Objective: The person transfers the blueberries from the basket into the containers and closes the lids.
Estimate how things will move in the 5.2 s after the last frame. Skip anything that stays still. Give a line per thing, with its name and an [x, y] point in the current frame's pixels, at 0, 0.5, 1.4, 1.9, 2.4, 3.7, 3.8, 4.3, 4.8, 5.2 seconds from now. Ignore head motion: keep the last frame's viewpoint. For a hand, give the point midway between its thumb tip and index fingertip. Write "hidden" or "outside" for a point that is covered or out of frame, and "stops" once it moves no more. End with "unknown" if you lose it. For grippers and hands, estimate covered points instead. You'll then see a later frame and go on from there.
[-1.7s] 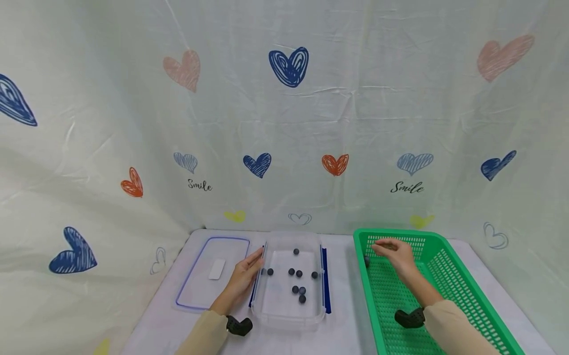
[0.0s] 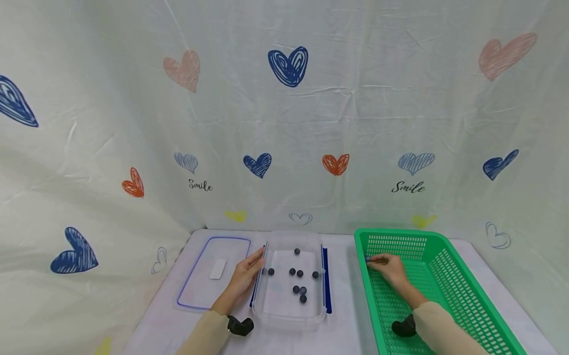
dark blueberry: [368, 262] [367, 262] [369, 254] [372, 246] [373, 240] [335, 234] [333, 234] [320, 241] [313, 244] [309, 248]
right hand: [369, 266] [368, 267] [370, 258] [371, 248] [373, 242] [334, 236] [333, 236] [320, 242] [312, 246] [308, 251]

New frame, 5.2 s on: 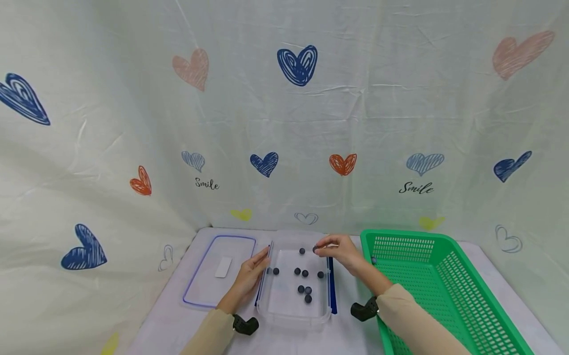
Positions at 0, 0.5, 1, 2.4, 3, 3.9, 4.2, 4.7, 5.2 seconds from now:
dark blueberry: [315, 248] [298, 329] stops
right hand: [314, 251] [312, 253] [330, 239] [378, 243] [376, 258] [376, 263] [374, 264] [373, 263] [374, 255]

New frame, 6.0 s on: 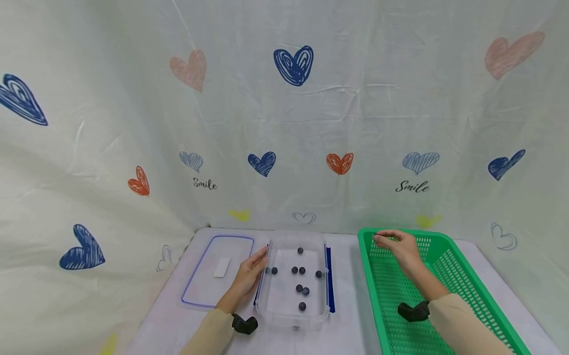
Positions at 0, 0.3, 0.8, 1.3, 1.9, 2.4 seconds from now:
dark blueberry: [374, 237] [372, 232] [356, 231] [330, 237] [319, 246] [314, 251]
right hand: [375, 236] [373, 233] [356, 232] [330, 239] [318, 247] [313, 253]

